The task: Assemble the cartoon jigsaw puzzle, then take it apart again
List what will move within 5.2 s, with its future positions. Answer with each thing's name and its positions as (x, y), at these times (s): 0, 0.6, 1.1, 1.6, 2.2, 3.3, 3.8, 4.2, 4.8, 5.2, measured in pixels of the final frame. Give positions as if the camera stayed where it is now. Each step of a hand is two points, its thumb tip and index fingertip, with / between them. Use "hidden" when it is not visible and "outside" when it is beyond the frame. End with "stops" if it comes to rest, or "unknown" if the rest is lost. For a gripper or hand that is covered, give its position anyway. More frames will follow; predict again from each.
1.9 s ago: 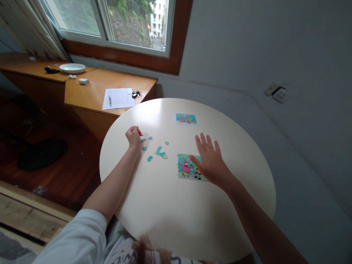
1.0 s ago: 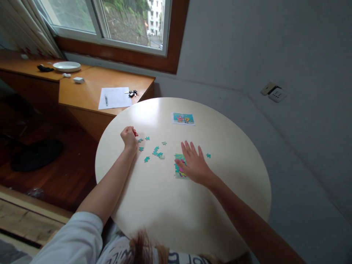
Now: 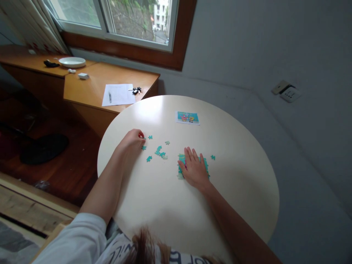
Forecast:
small teal jigsaw piece: (144, 139) (158, 136) (176, 151) (177, 154) (177, 155) hidden (182, 158) (181, 158) stops
left hand: (145, 140)/(144, 138) (160, 141)/(159, 138) (174, 153)/(175, 153) (176, 154)/(176, 155) (175, 154)/(175, 157) (189, 175)/(185, 157) (179, 157)/(178, 139) (191, 165)/(189, 146) (179, 174)/(179, 157) (154, 168)/(155, 156)
right hand: (180, 160)/(185, 149) (182, 160)/(184, 149) (185, 166)/(187, 153) (185, 166)/(187, 153) unknown

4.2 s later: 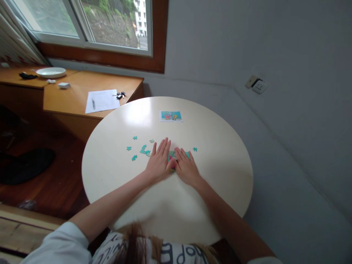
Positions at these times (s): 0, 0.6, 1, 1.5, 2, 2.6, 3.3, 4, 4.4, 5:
partly assembled cartoon jigsaw puzzle: (175, 162) (175, 162) (176, 162) (176, 150) stops
small teal jigsaw piece: (163, 153) (162, 153) (162, 153) (163, 142) stops
small teal jigsaw piece: (134, 158) (134, 158) (134, 155) (135, 153) (134, 154) (134, 155) (131, 154) (126, 153) hidden hidden
left hand: (173, 158)/(170, 142) (164, 169)/(164, 154) (139, 166)/(141, 156) (133, 155)/(134, 152) (133, 156)/(136, 153) (132, 156)/(136, 154) (130, 155)/(131, 152) (125, 154)/(128, 152) (141, 150)/(142, 149) (143, 148)/(144, 147)
right hand: (174, 160)/(175, 149) (174, 164)/(176, 151) (180, 177)/(180, 163) (180, 162)/(179, 151) stops

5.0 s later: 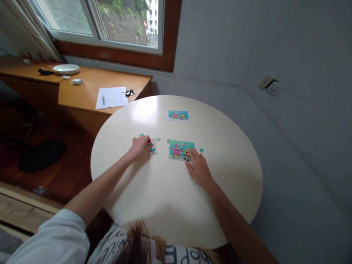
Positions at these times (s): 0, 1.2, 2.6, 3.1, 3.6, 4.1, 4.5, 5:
small teal jigsaw piece: (150, 142) (145, 142) (132, 140) (131, 139) hidden hidden hidden hidden
left hand: (149, 145)/(150, 145) (146, 143)/(146, 142) (133, 138)/(133, 137) (133, 139)/(131, 139) (142, 136)/(140, 133) (142, 138)/(144, 137) (138, 138)/(138, 139) (133, 146)/(135, 145)

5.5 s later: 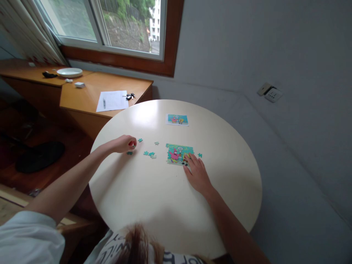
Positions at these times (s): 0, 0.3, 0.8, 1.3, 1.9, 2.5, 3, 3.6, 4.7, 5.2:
small teal jigsaw piece: (134, 146) (148, 140) (152, 137) (152, 138) (152, 139) (166, 145) stops
left hand: (134, 148)/(134, 148) (148, 139)/(146, 141) (154, 136)/(151, 138) (154, 137)/(151, 139) (154, 138)/(151, 140) (165, 146)/(163, 146) (166, 148)/(166, 149) (166, 147)/(166, 148) (165, 148)/(164, 147) (165, 146)/(163, 146)

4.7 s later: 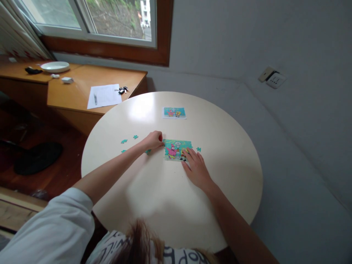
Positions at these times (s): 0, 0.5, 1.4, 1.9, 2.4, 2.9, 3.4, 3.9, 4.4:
left hand: (162, 144)/(161, 142) (162, 142)/(160, 142) (160, 145)/(162, 145) (163, 145)/(164, 146) (162, 146)/(162, 146) (162, 146)/(164, 148) (160, 145)/(161, 143) (166, 144)/(163, 145) (166, 144)/(163, 149)

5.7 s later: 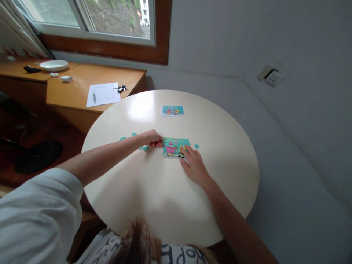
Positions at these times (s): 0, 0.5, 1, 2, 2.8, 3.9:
small teal jigsaw piece: hidden hidden (163, 143) (162, 142) (183, 138) (200, 158)
right hand: (182, 159)/(180, 149) (182, 156)/(180, 149) (165, 147)/(164, 144) (163, 143)/(164, 142) (183, 137)/(181, 139) (202, 161)/(200, 160)

